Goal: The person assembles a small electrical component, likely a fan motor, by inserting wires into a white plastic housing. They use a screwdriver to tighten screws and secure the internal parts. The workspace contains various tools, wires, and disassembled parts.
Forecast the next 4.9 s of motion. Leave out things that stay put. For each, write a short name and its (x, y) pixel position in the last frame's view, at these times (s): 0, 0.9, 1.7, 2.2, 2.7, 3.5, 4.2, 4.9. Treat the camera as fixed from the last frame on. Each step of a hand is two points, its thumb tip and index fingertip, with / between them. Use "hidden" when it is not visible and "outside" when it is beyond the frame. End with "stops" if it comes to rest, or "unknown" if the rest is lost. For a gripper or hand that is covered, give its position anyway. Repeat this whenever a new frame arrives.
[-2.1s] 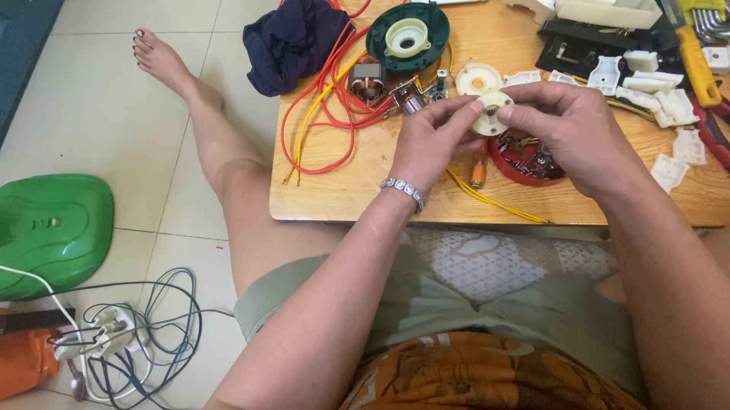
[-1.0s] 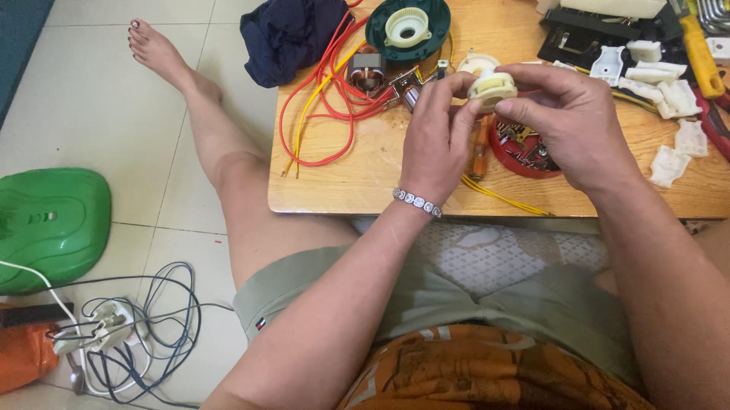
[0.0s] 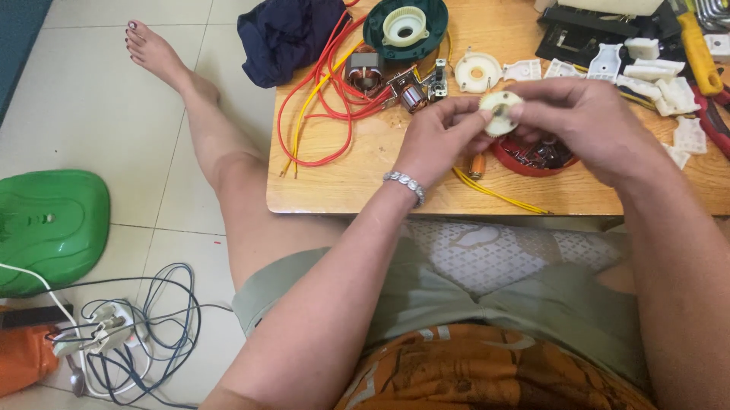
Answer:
cream plastic gear housing: (500, 113) (487, 108) (487, 109) (486, 109) (486, 108) (483, 112) (486, 113) (490, 114)
left hand: (486, 119)/(483, 106) (474, 120)/(468, 106) (473, 120)/(467, 106) (473, 120)/(467, 104) (473, 118)/(467, 104) (476, 121)/(470, 107) stops
right hand: (518, 115)/(511, 94) (553, 111)/(558, 107) (567, 119)/(564, 111) (571, 115)/(566, 111) (562, 104)/(569, 105) (499, 100)/(507, 97) (500, 102)/(506, 95) (505, 102)/(505, 96)

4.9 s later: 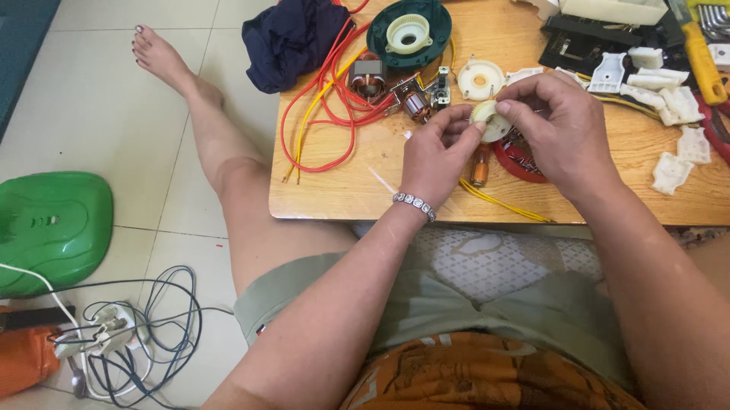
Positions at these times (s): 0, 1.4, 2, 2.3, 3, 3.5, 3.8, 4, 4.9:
cream plastic gear housing: (490, 121) (490, 118) (490, 119) (490, 121) (485, 116) (485, 116) (484, 116) (483, 116) (477, 112)
left hand: (478, 131)/(473, 117) (477, 127)/(474, 114) (478, 127)/(472, 109) (478, 129)/(473, 109) (473, 124)/(469, 105) (472, 123)/(468, 106) (472, 125)/(467, 107) (470, 124)/(466, 106) (466, 125)/(461, 104)
right hand: (505, 109)/(505, 102) (504, 103)/(504, 97) (507, 103)/(502, 98) (504, 103)/(503, 101) (575, 122)/(573, 116) (559, 122)/(556, 117) (550, 123)/(557, 117) (546, 120)/(553, 118) (494, 128)/(506, 127)

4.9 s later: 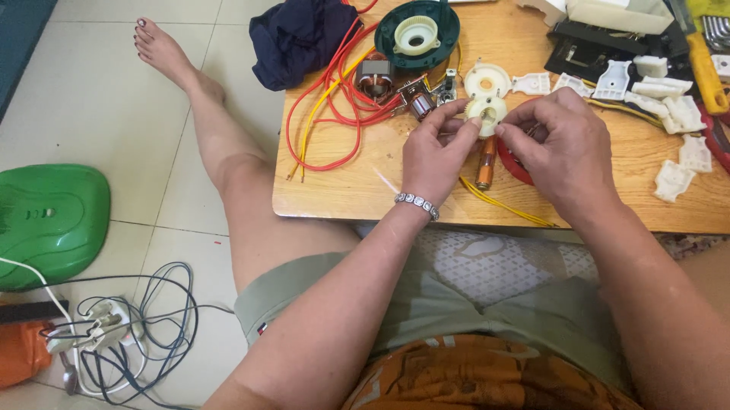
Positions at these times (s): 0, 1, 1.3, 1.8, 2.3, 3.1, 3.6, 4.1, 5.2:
cream plastic gear housing: (485, 115) (487, 115) (487, 114) (488, 112) (493, 105) (498, 108) (491, 107) (486, 108) (471, 104)
left hand: (474, 127)/(469, 106) (476, 126)/(469, 106) (476, 125)/(469, 104) (475, 123)/(472, 102) (478, 117)/(479, 95) (485, 114)/(486, 101) (481, 117)/(475, 97) (478, 119)/(472, 98) (466, 113)/(453, 93)
right hand: (503, 131)/(514, 130) (508, 126)/(516, 128) (504, 126)/(515, 120) (509, 120)/(509, 122) (519, 109)/(509, 99) (522, 111)/(511, 100) (517, 112)/(508, 100) (515, 117)/(508, 107) (476, 193)/(477, 188)

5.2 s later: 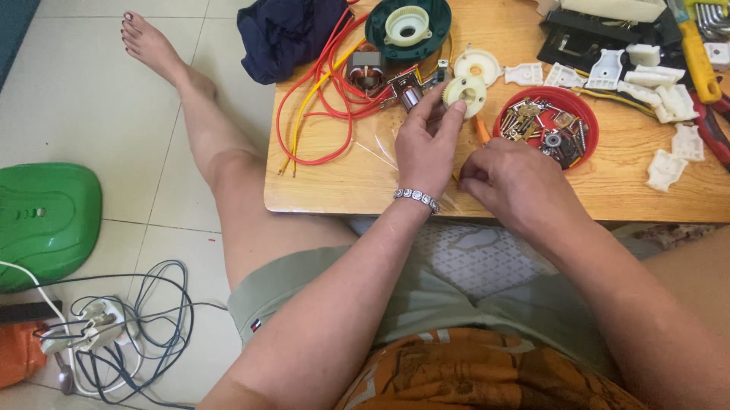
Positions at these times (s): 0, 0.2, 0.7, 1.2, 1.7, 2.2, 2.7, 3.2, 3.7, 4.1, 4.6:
cream plastic gear housing: (464, 96) (464, 97) (474, 102) (477, 104) (476, 106) (478, 107) (477, 107) (477, 106) (475, 102) (462, 97) (460, 97)
small metal screw: hidden hidden (492, 105) (492, 108) hidden hidden hidden hidden (492, 106) (478, 101) (477, 99)
left hand: (460, 105)/(446, 85) (460, 104)/(446, 86) (469, 112)/(460, 97) (473, 113)/(462, 93) (474, 114)/(462, 93) (475, 117)/(463, 95) (473, 117)/(461, 95) (474, 115)/(463, 94) (470, 111)/(460, 96) (457, 106)/(445, 89) (455, 106)/(442, 87)
right hand: (470, 186)/(471, 181) (485, 163)/(483, 152) (506, 114)/(502, 107) (494, 114)/(506, 105) (496, 119)/(502, 111) (498, 118)/(508, 111) (494, 120)/(501, 114) (498, 115)/(507, 110) (500, 111)/(507, 102) (480, 153)/(492, 129) (486, 151)/(510, 152)

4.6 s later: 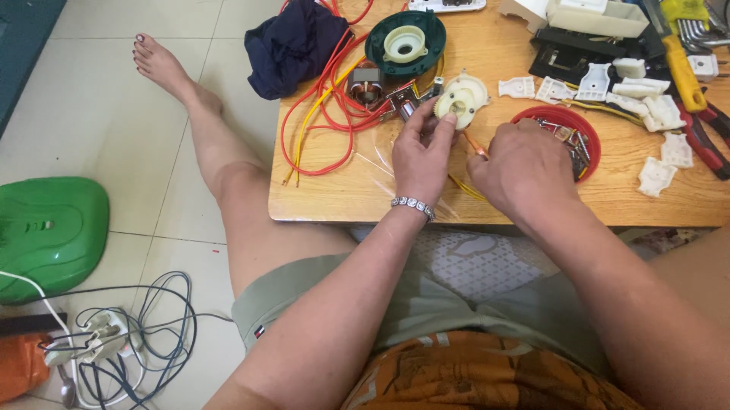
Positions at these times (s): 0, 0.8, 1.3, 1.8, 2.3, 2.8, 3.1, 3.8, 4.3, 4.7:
cream plastic gear housing: (455, 108) (465, 114) (467, 116) (468, 117) (471, 115) (472, 117) (473, 114) (472, 116) stops
orange screwdriver: (477, 147) (503, 143) (510, 138) (506, 137) (509, 137) (525, 145) (523, 143) (507, 142) (501, 142) (507, 158)
left hand: (450, 117)/(438, 100) (459, 128)/(453, 100) (463, 131)/(457, 102) (466, 129)/(457, 100) (470, 130)/(462, 99) (471, 133)/(465, 104) (469, 133)/(465, 102) (468, 132)/(466, 101) (468, 130)/(459, 102) (475, 127)/(463, 101)
right hand: (481, 160)/(505, 160) (515, 162)/(517, 150) (524, 157)/(520, 148) (518, 157)/(511, 145) (519, 155)/(507, 148) (520, 159)/(526, 139) (519, 158)/(525, 143) (510, 161)/(510, 156) (508, 159)/(499, 159) (518, 150)/(503, 149)

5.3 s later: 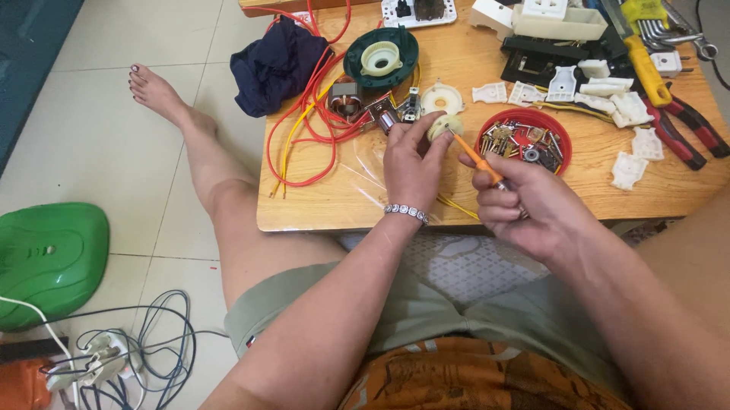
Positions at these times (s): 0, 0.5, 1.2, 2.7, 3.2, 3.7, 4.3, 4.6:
orange screwdriver: (478, 161) (469, 151) (476, 161) (484, 167) (484, 166) (482, 178) (488, 183) (461, 143)
right hand: (486, 152)/(479, 164) (483, 161)/(473, 157) (487, 154)/(470, 157) (482, 149)/(476, 154) (480, 145)/(471, 154) (468, 150)/(452, 162) (467, 147)/(471, 159) (471, 151)/(467, 160)

